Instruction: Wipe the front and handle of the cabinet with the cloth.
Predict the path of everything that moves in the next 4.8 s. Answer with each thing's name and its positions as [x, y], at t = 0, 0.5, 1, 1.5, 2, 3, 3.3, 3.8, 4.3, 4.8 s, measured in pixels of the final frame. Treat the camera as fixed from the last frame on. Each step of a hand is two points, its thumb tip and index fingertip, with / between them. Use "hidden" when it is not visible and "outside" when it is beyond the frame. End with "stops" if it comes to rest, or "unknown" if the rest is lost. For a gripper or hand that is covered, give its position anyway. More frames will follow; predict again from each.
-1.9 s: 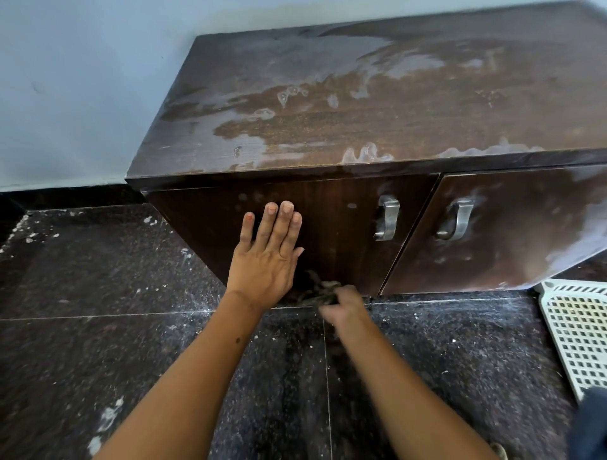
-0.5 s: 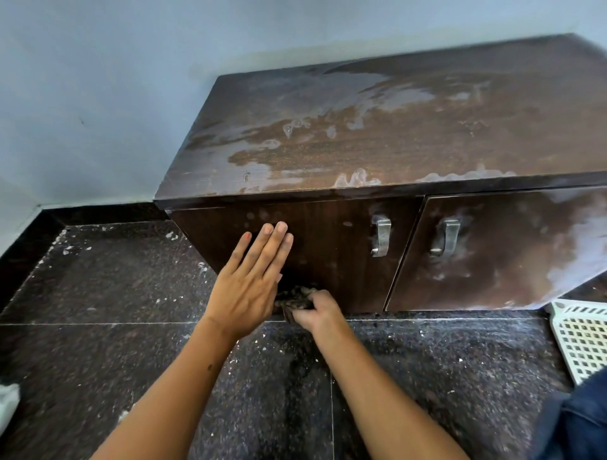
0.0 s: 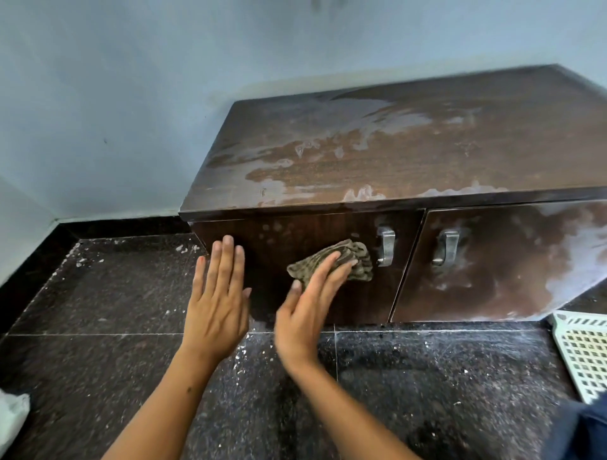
dark striped cloth: [332, 263] [303, 280] [323, 235] [304, 311] [403, 279] [401, 292] [351, 264] [395, 286] [508, 219] [492, 238]
left hand: [245, 286]/[233, 244] [264, 282]/[249, 243] [270, 272]/[248, 232] [272, 281]/[256, 240] [345, 285]/[334, 241] [348, 277]/[333, 230] [342, 276]/[317, 231] [365, 285]/[346, 239] [392, 277]/[369, 232] [396, 277]/[368, 233]
right hand: [300, 279]/[338, 252] [297, 300]/[278, 285] [315, 261]/[297, 236] [300, 340]/[274, 325] [402, 311]/[383, 279] [400, 322]/[384, 288] [331, 287]/[324, 254] [399, 317]/[377, 282] [466, 250]/[487, 213] [464, 272]/[472, 232]

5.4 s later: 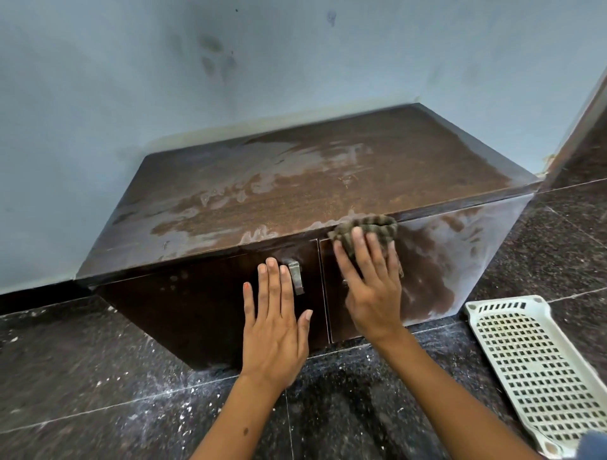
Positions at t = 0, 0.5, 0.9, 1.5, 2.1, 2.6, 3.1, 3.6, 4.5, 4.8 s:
dark striped cloth: [364, 232] [421, 234] [362, 240] [429, 252] [457, 285] [438, 225] [484, 245] [514, 201] [432, 236] [460, 241]
left hand: [304, 306]/[278, 267] [302, 306]/[278, 267] [317, 296]/[295, 256] [318, 294]/[293, 255] [321, 294]/[294, 254] [348, 289]/[333, 247] [343, 295]/[332, 251] [345, 297]/[335, 252] [340, 296]/[332, 253] [340, 293]/[332, 250]
right hand: [361, 266]/[343, 235] [412, 258]/[402, 236] [360, 269]/[346, 242] [399, 257]/[442, 232] [481, 274]/[496, 281] [424, 224]/[461, 208] [471, 239]/[496, 236] [511, 198]/[553, 183] [413, 231]/[455, 219] [449, 230]/[488, 224]

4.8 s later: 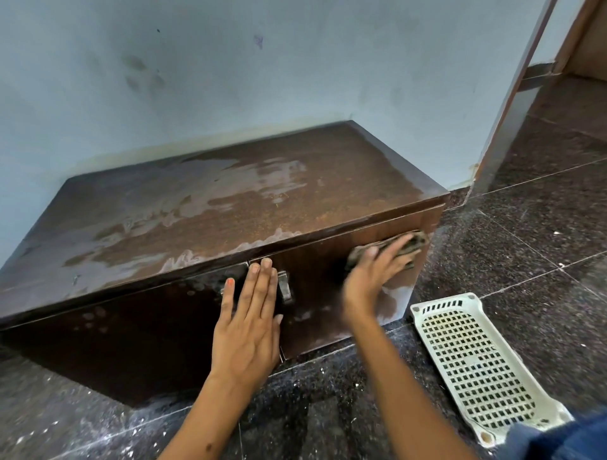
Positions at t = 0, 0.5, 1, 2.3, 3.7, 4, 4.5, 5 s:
dark striped cloth: [389, 251] [328, 250] [399, 265] [391, 297] [373, 282] [357, 294] [357, 304] [351, 253]
left hand: [276, 313]/[267, 269] [275, 318]/[267, 270] [276, 316]/[267, 270] [284, 318]/[267, 273] [273, 324]/[261, 279] stops
right hand: [378, 241]/[412, 233] [307, 251]/[344, 229] [402, 250]/[431, 245] [390, 289]/[420, 278] [366, 272]/[398, 268] [360, 281]/[386, 286] [368, 287]/[369, 286] [331, 250]/[371, 234]

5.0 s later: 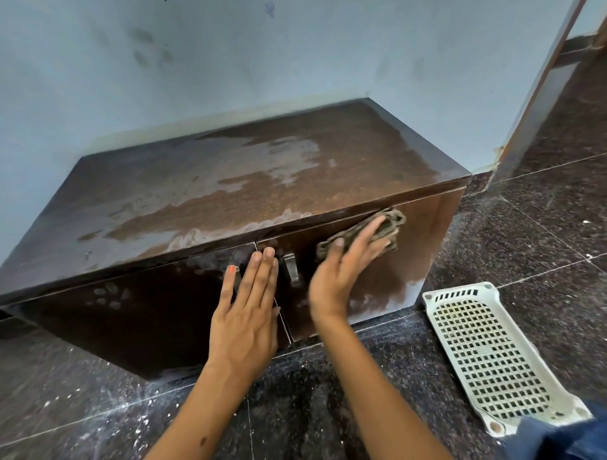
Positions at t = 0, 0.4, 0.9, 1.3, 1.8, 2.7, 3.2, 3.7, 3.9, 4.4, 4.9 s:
dark striped cloth: [362, 236] [396, 291] [410, 266] [392, 299] [392, 295] [383, 313] [394, 303] [386, 272] [345, 274] [340, 307] [374, 314]
left hand: [276, 305]/[268, 259] [283, 305]/[268, 261] [287, 302]/[268, 258] [288, 303]/[268, 259] [287, 302]/[267, 260] [287, 302]/[269, 260] [288, 302]/[269, 260] [285, 302]/[269, 261] [276, 303]/[268, 261] stops
right hand: [342, 233]/[384, 217] [405, 282]/[431, 279] [402, 270]/[435, 255] [400, 296]/[423, 290] [392, 296]/[415, 286] [383, 312]/[402, 302] [397, 306]/[420, 292] [367, 279]/[402, 263] [318, 288]/[352, 263] [329, 311]/[359, 300] [377, 318]/[387, 300]

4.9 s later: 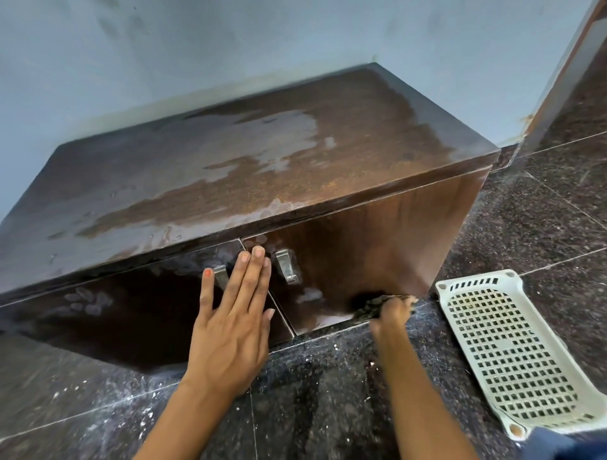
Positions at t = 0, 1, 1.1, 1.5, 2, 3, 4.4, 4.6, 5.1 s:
dark striped cloth: [382, 306] [352, 312] [318, 326] [344, 298] [302, 308] [282, 315] [284, 308] [295, 326] [357, 319]
left hand: [268, 306]/[259, 258] [264, 307]/[260, 258] [261, 310]/[255, 262] [238, 314]/[223, 267] [236, 317]/[224, 269] [230, 322]/[221, 273] [227, 319]/[201, 276] [231, 316]/[201, 276] [269, 347]/[240, 308]
right hand: [385, 311]/[396, 291] [350, 309]/[363, 298] [315, 316]/[317, 308] [344, 284]/[352, 278] [271, 342]/[301, 298] [263, 363]/[245, 329] [291, 345]/[260, 318] [300, 353]/[271, 343] [355, 352]/[346, 342]

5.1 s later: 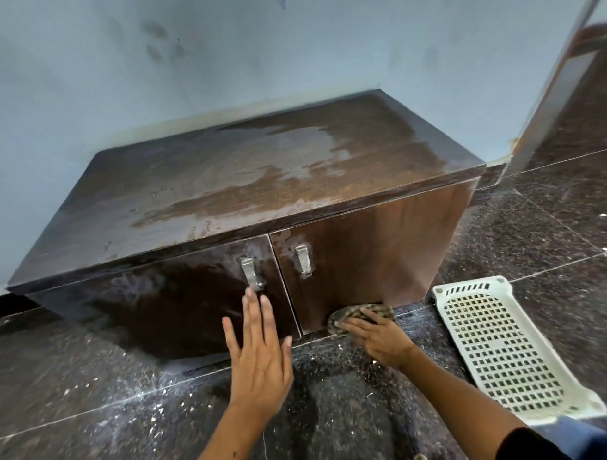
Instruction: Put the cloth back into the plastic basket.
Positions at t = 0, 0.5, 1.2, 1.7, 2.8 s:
dark striped cloth: [360, 318] [403, 283] [454, 316] [497, 332] [492, 341]
left hand: [285, 334]/[259, 299] [342, 301]/[335, 296] [425, 299]/[430, 316] [479, 281]/[508, 311] [511, 355]/[474, 341]
right hand: [359, 347]/[350, 339] [428, 283]/[421, 246] [469, 305]/[471, 286] [491, 309]/[484, 314] [506, 343]/[509, 332]

